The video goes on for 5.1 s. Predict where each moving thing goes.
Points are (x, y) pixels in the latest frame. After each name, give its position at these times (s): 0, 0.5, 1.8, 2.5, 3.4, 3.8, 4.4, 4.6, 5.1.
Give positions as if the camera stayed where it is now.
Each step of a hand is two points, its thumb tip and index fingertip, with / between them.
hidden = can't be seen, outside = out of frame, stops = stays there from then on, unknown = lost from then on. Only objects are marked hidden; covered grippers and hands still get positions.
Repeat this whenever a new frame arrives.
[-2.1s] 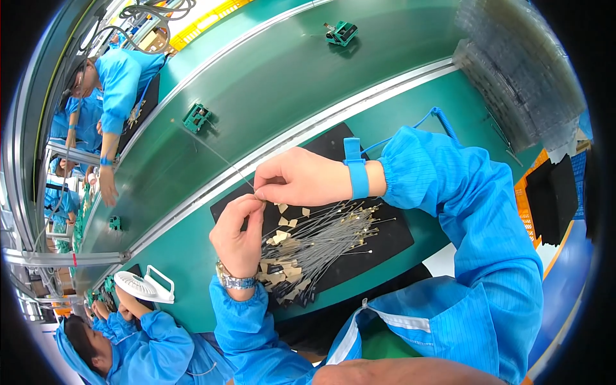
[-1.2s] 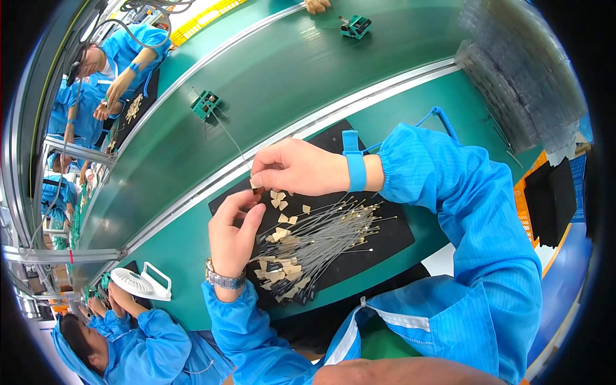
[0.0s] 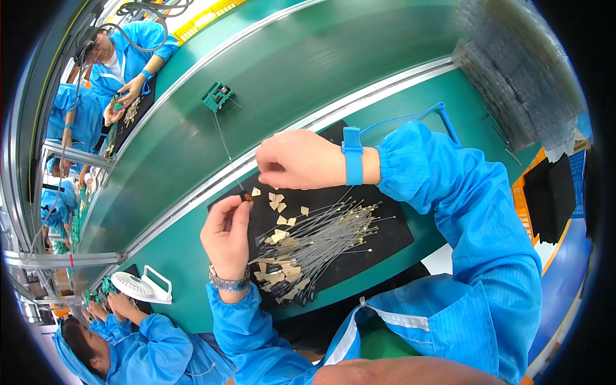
thin grey antenna cable with adhesive tab: (231, 162) (241, 152) (284, 106) (276, 140) (239, 109) (239, 113) (236, 114) stops
green plastic housing: (218, 97) (218, 97) (252, 77) (250, 129) (268, 138) (275, 142) (279, 143) stops
left hand: (247, 206)/(243, 200) (253, 208)/(243, 202) (237, 111)/(225, 106) (251, 152)/(215, 122) (248, 173)/(237, 150) (257, 174)/(246, 152) stops
right hand: (270, 174)/(269, 169) (251, 169)/(246, 176) (265, 106)/(260, 111) (258, 132)/(257, 139) (251, 142)/(250, 143) (251, 144)/(252, 141) (251, 147)/(251, 143) stops

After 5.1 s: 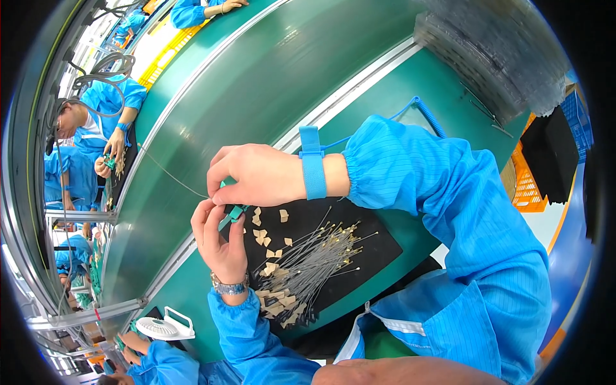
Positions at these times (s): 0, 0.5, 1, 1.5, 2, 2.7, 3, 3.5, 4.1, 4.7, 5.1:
thin grey antenna cable with adhesive tab: (187, 187) (187, 187) (182, 200) (177, 195) (212, 120) (238, 78) stops
green plastic housing: (232, 205) (232, 205) (223, 199) (219, 200) (229, 115) (258, 67) stops
thin grey antenna cable with adhesive tab: hidden hidden hidden hidden hidden hidden (280, 237) (248, 202) (230, 191) (229, 203) (228, 207)
left hand: (238, 219)/(220, 201) (240, 219)/(221, 203) (230, 221)/(212, 207) (231, 221)/(212, 206) (204, 217)/(178, 200) (258, 268)/(257, 265) (248, 268)/(244, 265) (239, 236)/(232, 233) (242, 235)/(234, 226) (249, 239)/(243, 234) (250, 239)/(244, 235)
right hand: (219, 200)/(220, 194) (220, 201)/(221, 196) (230, 201)/(214, 180) (234, 205)/(215, 179) (234, 121)/(240, 101) (243, 117)/(246, 99) (251, 158)/(248, 141) (234, 226)/(239, 232) (239, 225)/(244, 227) (241, 227)/(250, 234) (243, 226)/(252, 235)

